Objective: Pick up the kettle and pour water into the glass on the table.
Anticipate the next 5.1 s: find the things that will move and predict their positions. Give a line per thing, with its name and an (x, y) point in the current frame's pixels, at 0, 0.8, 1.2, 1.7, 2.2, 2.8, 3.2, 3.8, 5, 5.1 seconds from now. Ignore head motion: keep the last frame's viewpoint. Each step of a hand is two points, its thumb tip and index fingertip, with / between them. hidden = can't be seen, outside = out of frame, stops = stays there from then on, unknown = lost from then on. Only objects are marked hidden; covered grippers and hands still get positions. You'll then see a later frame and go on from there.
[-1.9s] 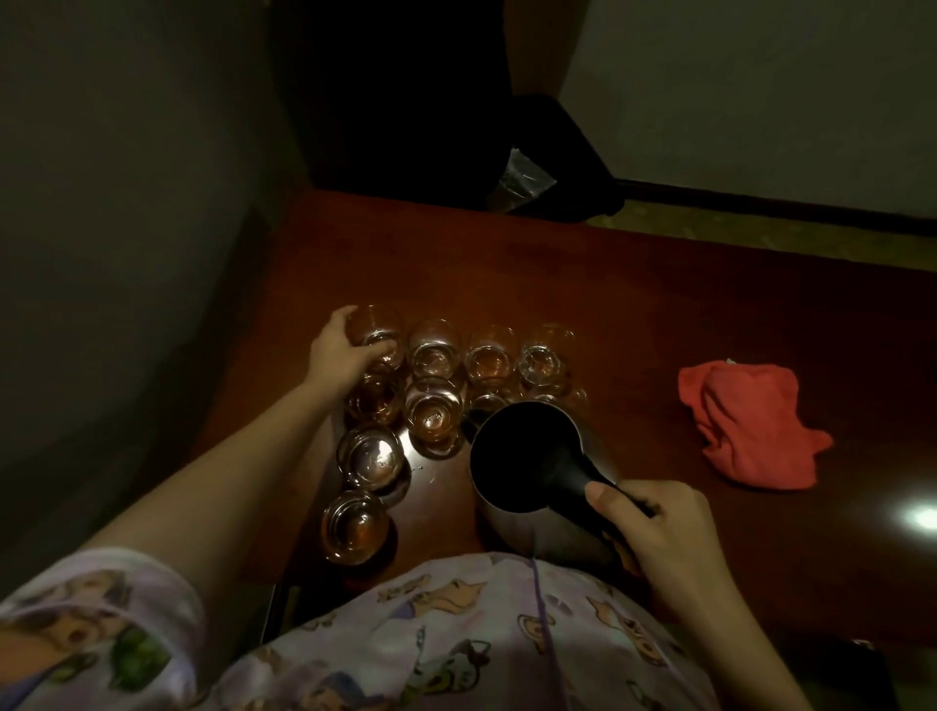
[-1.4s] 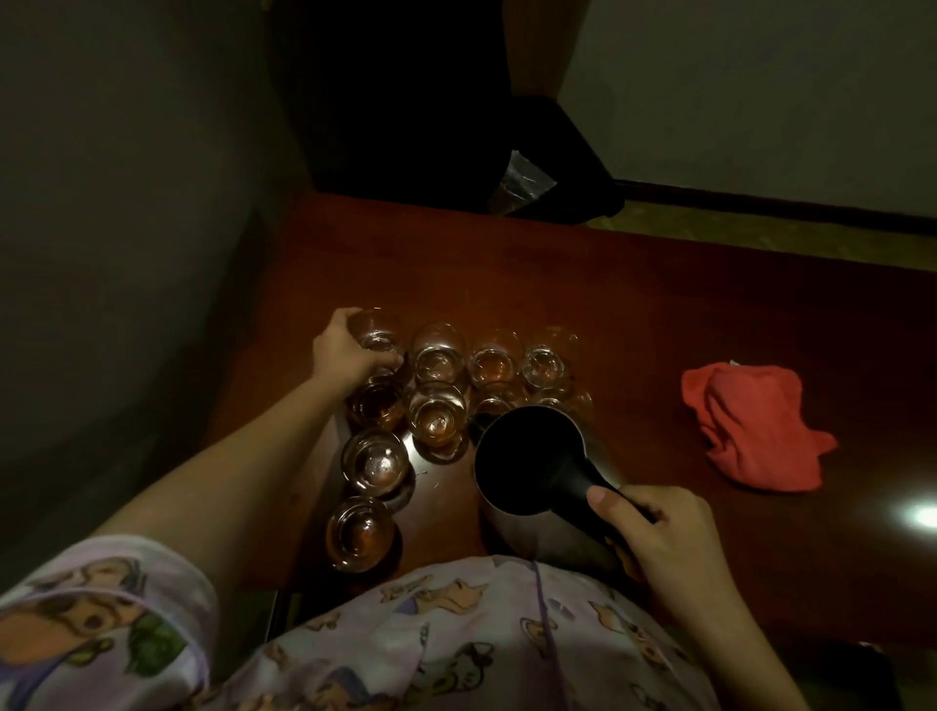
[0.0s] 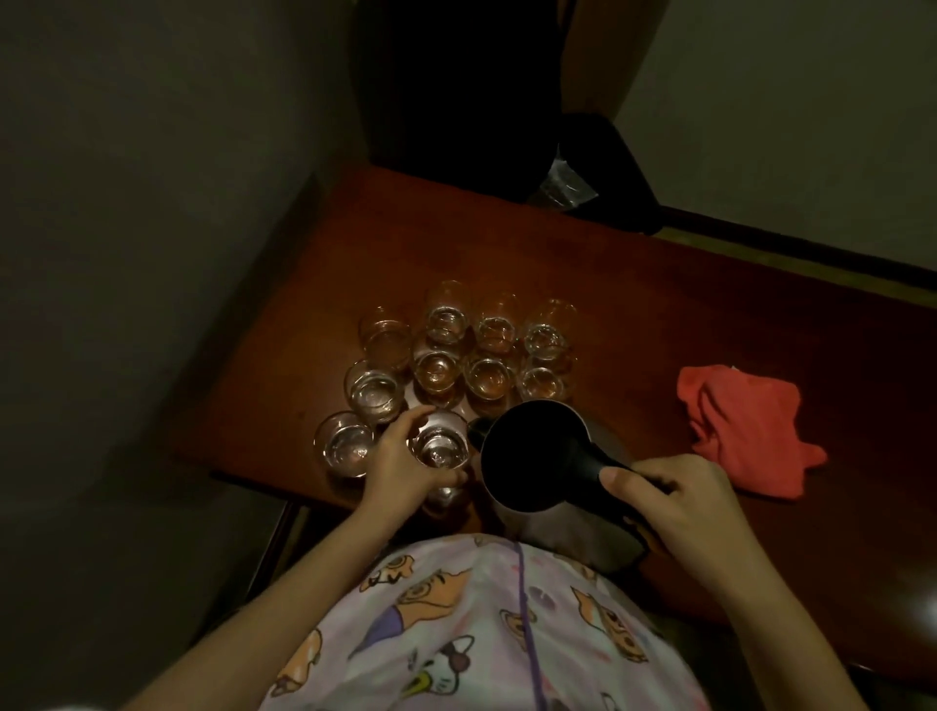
steel kettle with black lid: (553, 481) (565, 459) (575, 461) (584, 462) (586, 464) (585, 469) (584, 465) (583, 450) (571, 428) (571, 428)
clear drinking glass: (441, 444) (464, 428) (476, 427) (486, 425) (489, 426) (487, 431) (486, 429) (479, 408) (407, 262) (407, 268)
left hand: (465, 478)/(437, 408) (488, 464)/(463, 394) (499, 465)/(474, 397) (506, 462)/(483, 392) (508, 462)/(486, 393) (508, 469)/(485, 400) (507, 466)/(484, 398) (500, 446)/(479, 376) (430, 285)/(392, 241) (428, 289)/(390, 249)
right hand: (604, 475)/(640, 529) (582, 439)/(629, 487) (588, 441)/(640, 490) (599, 445)/(651, 490) (602, 449)/(657, 493) (598, 453)/(657, 502) (599, 453)/(653, 498) (632, 459)/(647, 520) (615, 442)/(628, 500) (614, 439)/(629, 498)

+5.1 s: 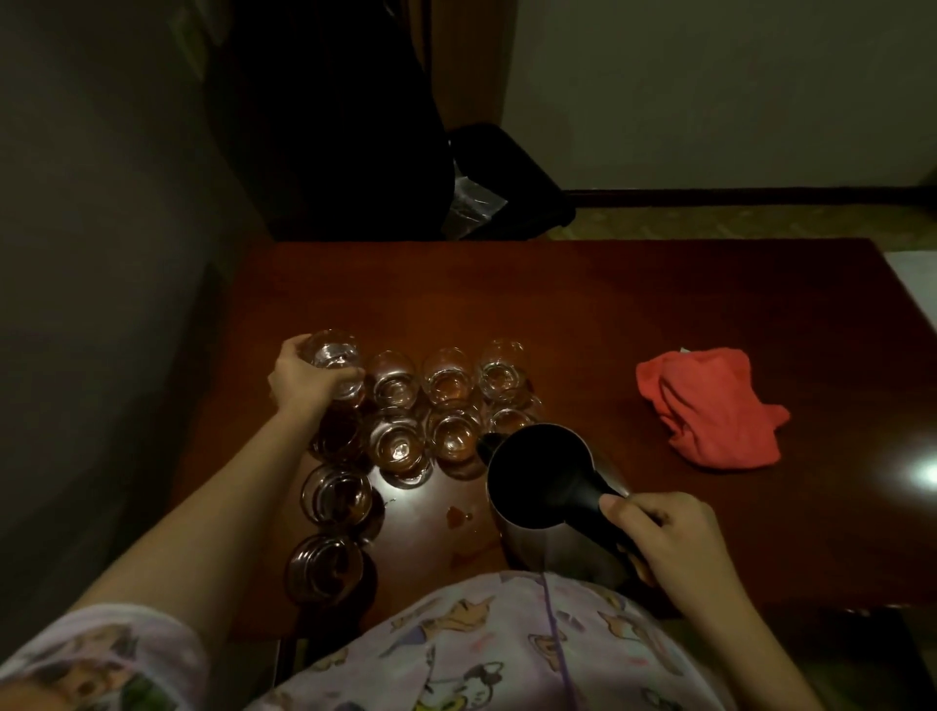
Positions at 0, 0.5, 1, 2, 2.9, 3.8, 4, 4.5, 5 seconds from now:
steel kettle with black lid: (552, 497) (556, 494) (553, 489) (558, 490) (551, 487) (553, 493) (544, 497) (533, 498) (533, 498)
clear drinking glass: (392, 381) (392, 381) (392, 381) (394, 377) (382, 351) (443, 512) (441, 510) (436, 491) (437, 486)
left hand: (364, 369)/(311, 337) (368, 363)/(311, 342) (362, 379)/(310, 348) (424, 395)/(383, 341) (416, 372)/(372, 312) (474, 553)/(443, 466) (465, 548)/(440, 470) (467, 520)/(436, 458) (472, 516)/(437, 451)
right hand: (599, 500)/(632, 557) (607, 498)/(641, 550) (605, 488)/(634, 539) (604, 481)/(629, 547) (586, 467)/(621, 528) (597, 479)/(636, 533) (574, 489)/(630, 539) (535, 504)/(607, 530) (533, 501)/(615, 524)

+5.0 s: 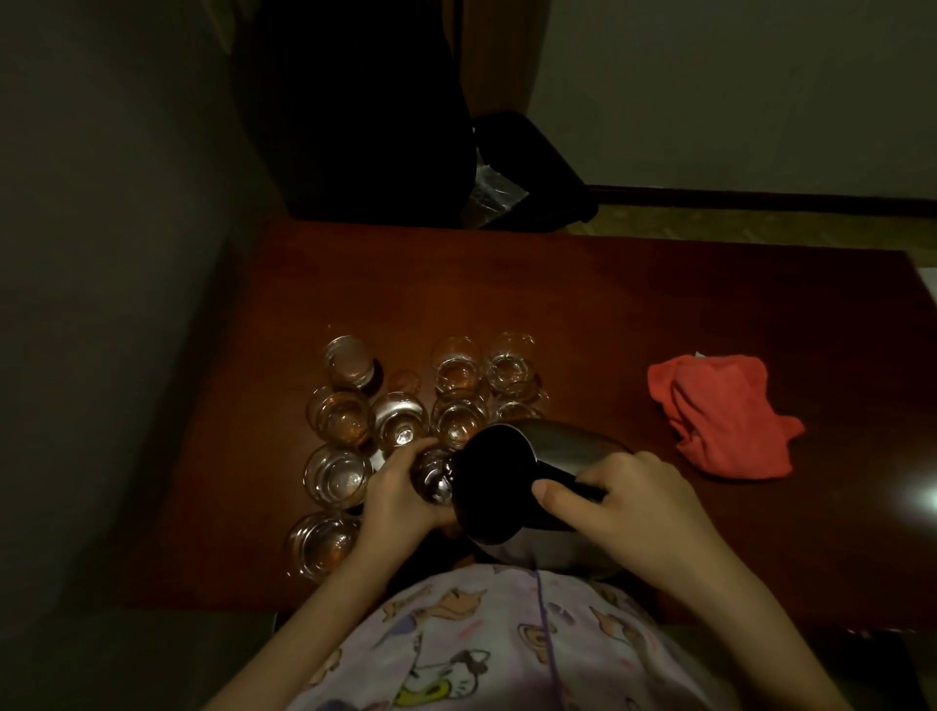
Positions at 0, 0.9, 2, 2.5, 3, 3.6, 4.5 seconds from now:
steel kettle with black lid: (533, 494) (535, 493) (548, 499) (551, 500) (553, 503) (555, 501) (541, 485)
clear drinking glass: (438, 475) (435, 472) (439, 473) (443, 470) (445, 472) (445, 475) (408, 413)
left hand: (470, 507)/(440, 440) (465, 504)/(434, 433) (466, 506)/(435, 434) (468, 511)/(441, 434) (471, 510)/(443, 434) (472, 512)/(442, 436) (442, 446)/(404, 371)
right hand: (532, 497)/(614, 526) (534, 482)/(614, 523) (544, 489)/(628, 530) (549, 486)/(640, 528) (556, 493)/(640, 530) (559, 487)/(643, 532) (606, 481)/(616, 536)

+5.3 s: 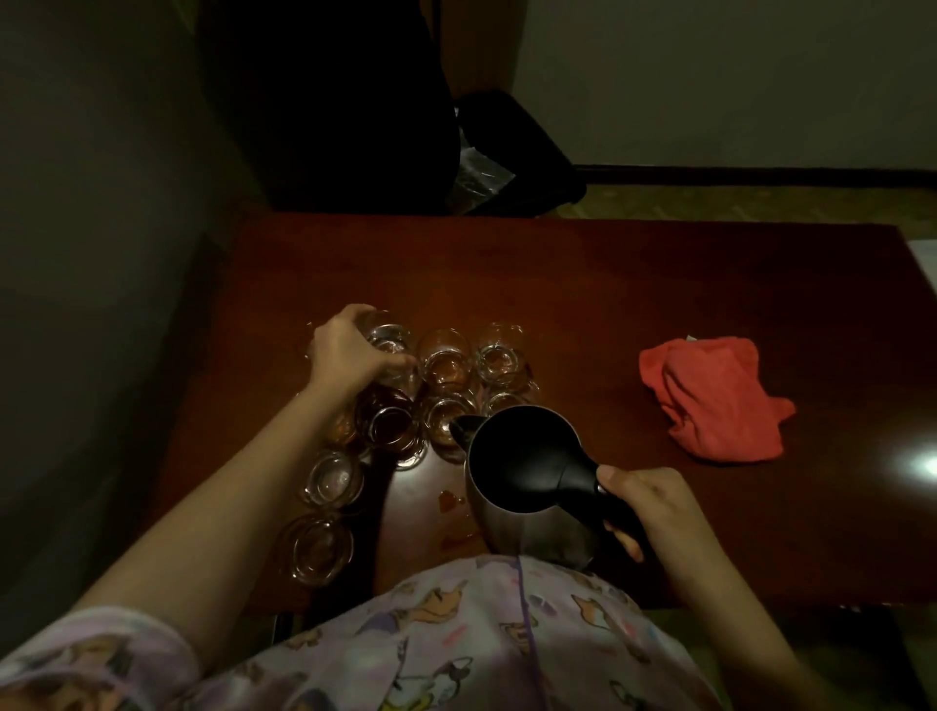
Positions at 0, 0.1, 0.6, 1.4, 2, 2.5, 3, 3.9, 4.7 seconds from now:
steel kettle with black lid: (533, 481) (533, 481) (529, 481) (521, 478) (533, 480) (536, 491) (541, 502) (558, 520) (559, 527)
clear drinking glass: (384, 342) (384, 349) (387, 357) (385, 359) (385, 369) stops
clear drinking glass: (391, 422) (391, 422) (391, 422) (391, 422) (397, 428) (400, 443) (424, 476) (437, 499) (439, 502)
left hand: (417, 361)/(373, 310) (416, 372)/(377, 321) (411, 387)/(383, 331) (407, 378)/(374, 321) (415, 444)/(375, 385) (416, 466)/(382, 407) (446, 507)/(414, 434) (464, 526)/(429, 454) (467, 531)/(432, 459)
right hand: (593, 470)/(612, 532) (592, 469)/(611, 535) (590, 466)/(613, 540) (570, 460)/(609, 530) (572, 455)/(624, 522) (577, 479)/(626, 527) (582, 491)/(624, 527) (554, 502)/(635, 531) (557, 520)/(630, 534)

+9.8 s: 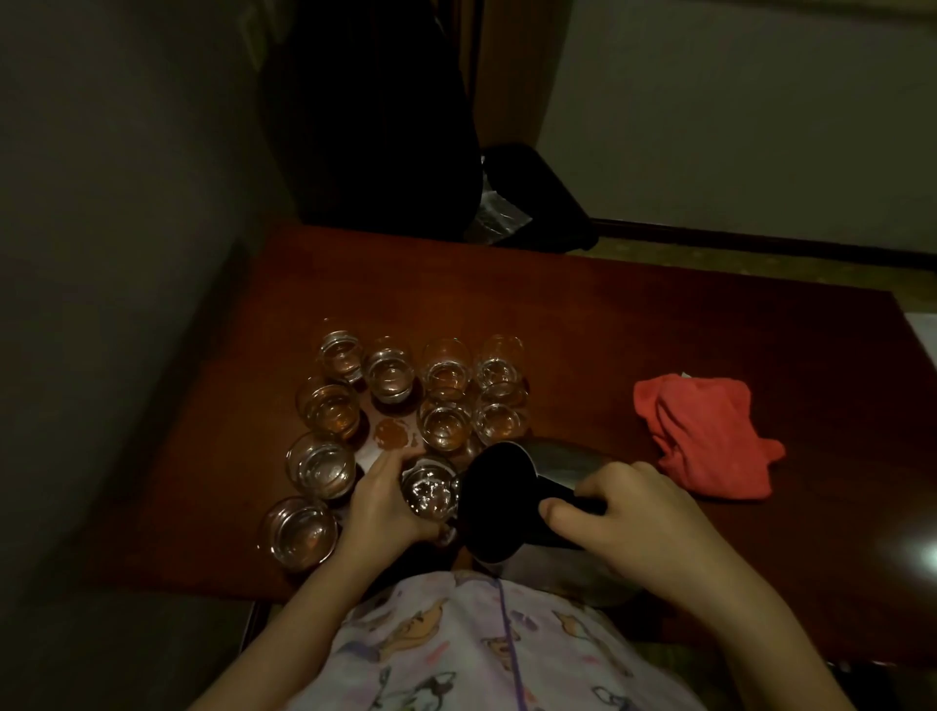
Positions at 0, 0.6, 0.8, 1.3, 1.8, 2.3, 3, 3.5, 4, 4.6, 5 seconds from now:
steel kettle with black lid: (537, 517) (539, 520) (539, 520) (538, 521) (538, 521) (538, 519) (534, 513) (522, 496) (526, 498) stops
clear drinking glass: (430, 490) (432, 491) (431, 491) (431, 492) (431, 491) (430, 490) (425, 489) (398, 449) (391, 428) (393, 418) (386, 417)
left hand: (451, 529)/(427, 456) (451, 532)/(428, 461) (450, 532)/(428, 461) (451, 531)/(428, 460) (450, 529)/(428, 459) (449, 531)/(428, 460) (452, 529)/(421, 456) (416, 476)/(386, 418) (412, 451)/(374, 395) (405, 442)/(378, 375) (453, 439)/(428, 382)
right hand: (533, 503)/(603, 533) (533, 508)/(602, 527) (532, 506)/(601, 531) (531, 507)/(601, 532) (533, 508)/(602, 535) (534, 504)/(605, 531) (540, 492)/(609, 530) (560, 478)/(604, 538) (557, 482)/(605, 545) (562, 492)/(606, 538) (551, 485)/(609, 543)

